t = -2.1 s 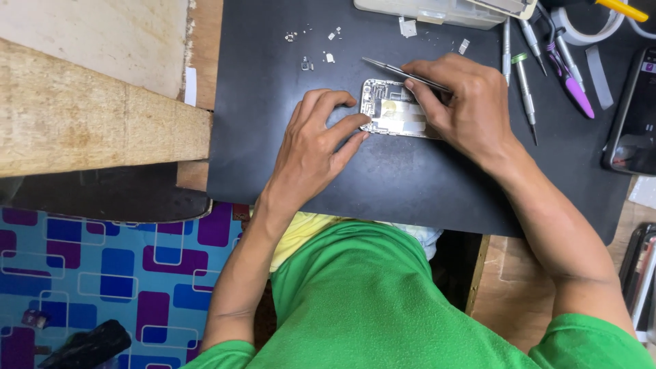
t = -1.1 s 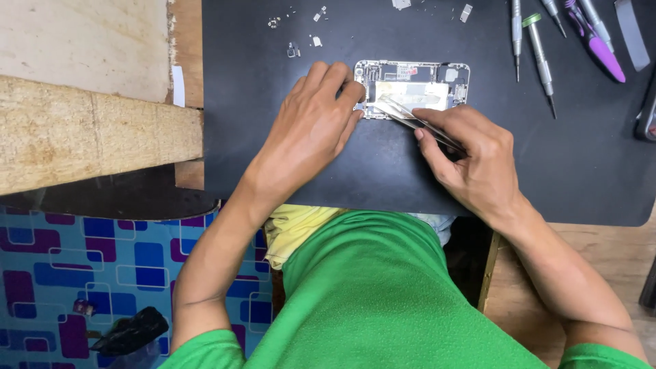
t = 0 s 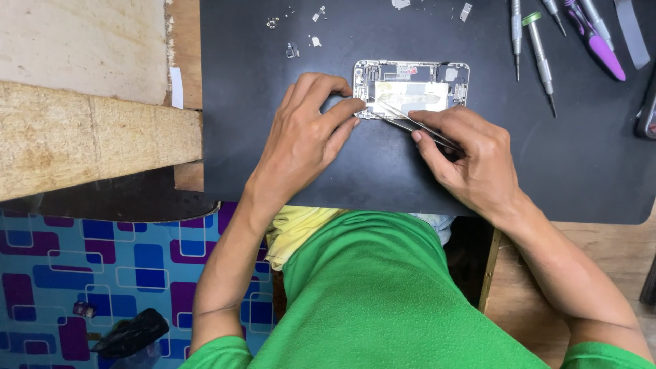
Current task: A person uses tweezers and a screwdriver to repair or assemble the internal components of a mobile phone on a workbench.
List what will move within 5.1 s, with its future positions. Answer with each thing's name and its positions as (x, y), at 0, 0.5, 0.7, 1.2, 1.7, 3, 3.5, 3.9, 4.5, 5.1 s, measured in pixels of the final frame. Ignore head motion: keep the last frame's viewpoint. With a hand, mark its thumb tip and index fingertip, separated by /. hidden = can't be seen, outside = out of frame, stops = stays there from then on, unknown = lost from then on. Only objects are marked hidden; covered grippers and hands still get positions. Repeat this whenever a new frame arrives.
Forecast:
metal tweezers: (418, 125) (419, 125) (417, 124) (423, 124) (430, 119) (425, 118) (423, 118) (425, 116) (432, 113) (515, 81)
right hand: (416, 133)/(413, 115) (414, 133)/(411, 116) (413, 132)/(410, 116) (414, 133)/(410, 116) (419, 128)/(416, 112) (417, 128)/(412, 112) (416, 128)/(412, 112) (419, 128)/(414, 111) (426, 123)/(421, 109) (508, 93)/(512, 78)

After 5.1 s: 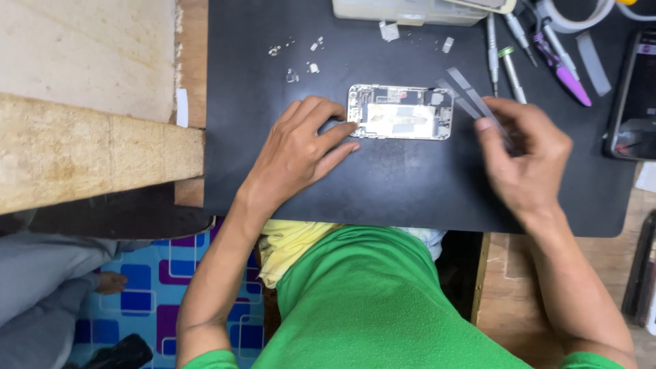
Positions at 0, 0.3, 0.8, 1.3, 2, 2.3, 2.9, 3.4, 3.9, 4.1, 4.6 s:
metal tweezers: (482, 111) (568, 84) (544, 84) stops
silver screwdriver with green cap: (515, 84) (515, 84) (515, 89) (538, 87) (384, 141) (383, 141) (386, 146) stops
right hand: (487, 118)/(491, 104) (562, 88)/(567, 75) (524, 92)/(532, 82) (538, 90)/(543, 83) (368, 146)/(362, 125) (367, 146)/(362, 126) (369, 147)/(363, 132) stops

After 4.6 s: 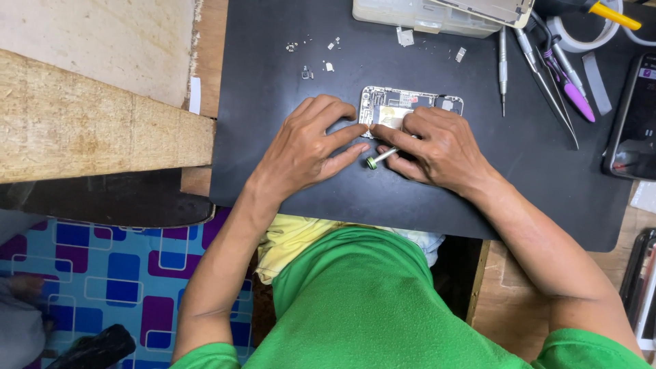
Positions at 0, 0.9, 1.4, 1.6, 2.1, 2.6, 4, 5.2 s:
metal tweezers: (556, 99) (556, 99) (556, 99) (556, 99) (556, 99) hidden (409, 73) (411, 75)
silver screwdriver with green cap: (398, 149) (426, 118) (450, 45) (407, 30) (402, 30) (547, 66) (524, 89) (524, 89)
left hand: (367, 144)/(363, 132) (372, 154)/(365, 130) (372, 150)/(363, 124) (370, 150)/(363, 119) stops
right hand: (381, 146)/(378, 135) (414, 124)/(406, 102) (429, 54)/(499, 8) (400, 31)/outside (397, 32)/outside (543, 65)/(546, 49) (410, 74)/(408, 69) (416, 77)/(413, 75)

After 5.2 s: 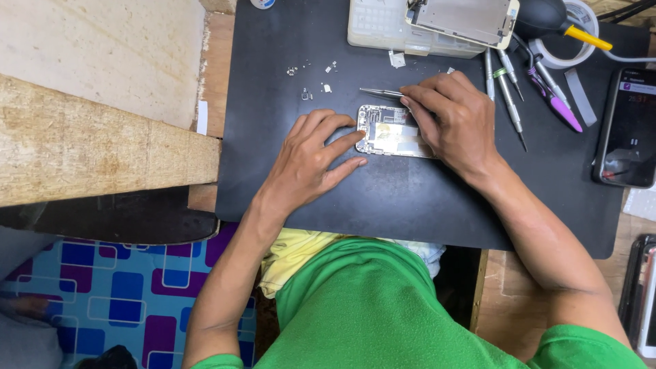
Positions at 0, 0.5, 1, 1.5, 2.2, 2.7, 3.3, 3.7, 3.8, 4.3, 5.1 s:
metal tweezers: (404, 95) (411, 122) (409, 124) (410, 125) (450, 96) (547, 96) (540, 104) stops
silver screwdriver with green cap: (510, 106) (510, 106) (510, 106) (510, 106) (510, 106) (510, 106) (530, 102) (505, 94) (459, 88) (412, 91) (402, 99)
right hand: (408, 96)/(406, 94) (422, 121)/(416, 121) (421, 124)/(412, 122) (422, 125)/(410, 120) (465, 104)/(461, 92) (546, 98)/(549, 89) (519, 117)/(525, 105) (474, 112)/(489, 97) (436, 106)/(466, 69) (397, 107)/(443, 57) (390, 111)/(430, 66)

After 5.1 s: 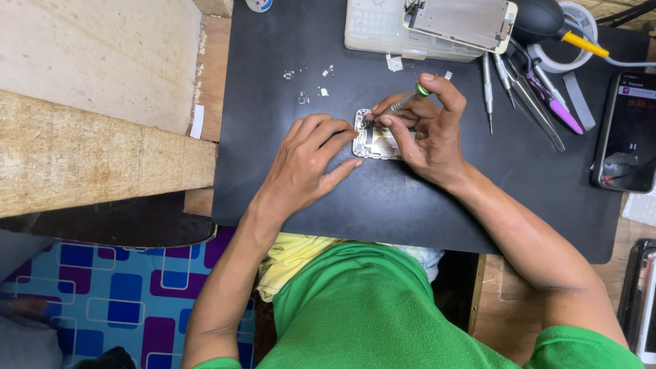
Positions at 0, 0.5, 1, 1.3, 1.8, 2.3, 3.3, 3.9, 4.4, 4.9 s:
silver screwdriver with green cap: (397, 107) (392, 110) (383, 115) (382, 114) (380, 114) (380, 114) (374, 115) (379, 124) (384, 134) (388, 141)
right hand: (387, 117)/(425, 73) (381, 120)/(415, 80) (375, 123)/(401, 87) (376, 121)/(401, 85) (376, 121)/(404, 84) (376, 122)/(404, 86) (372, 121)/(390, 85) (371, 122)/(388, 92) (374, 121)/(394, 93) (373, 118)/(396, 92)

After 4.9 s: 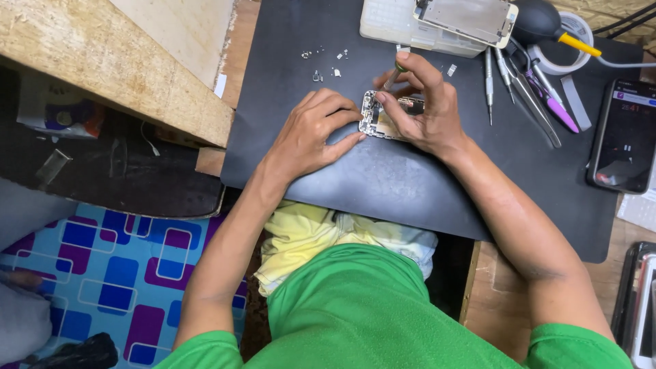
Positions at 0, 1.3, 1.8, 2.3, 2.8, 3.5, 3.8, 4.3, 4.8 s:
silver screwdriver with green cap: (391, 83) (564, 48) (519, 82) (504, 75) stops
left hand: (365, 136)/(361, 119) (379, 142)/(373, 107) (379, 142)/(373, 107) (378, 141)/(372, 104) (378, 141)/(373, 102) (415, 150)/(414, 105) (415, 141)/(413, 103) (419, 143)/(414, 103) (426, 157)/(424, 98)
right hand: (380, 91)/(402, 57) (551, 71)/(595, 23) (511, 112)/(517, 97) (500, 108)/(514, 95) (430, 131)/(446, 104) (426, 134)/(434, 105) (419, 141)/(433, 102) (425, 141)/(435, 103) (431, 140)/(437, 104)

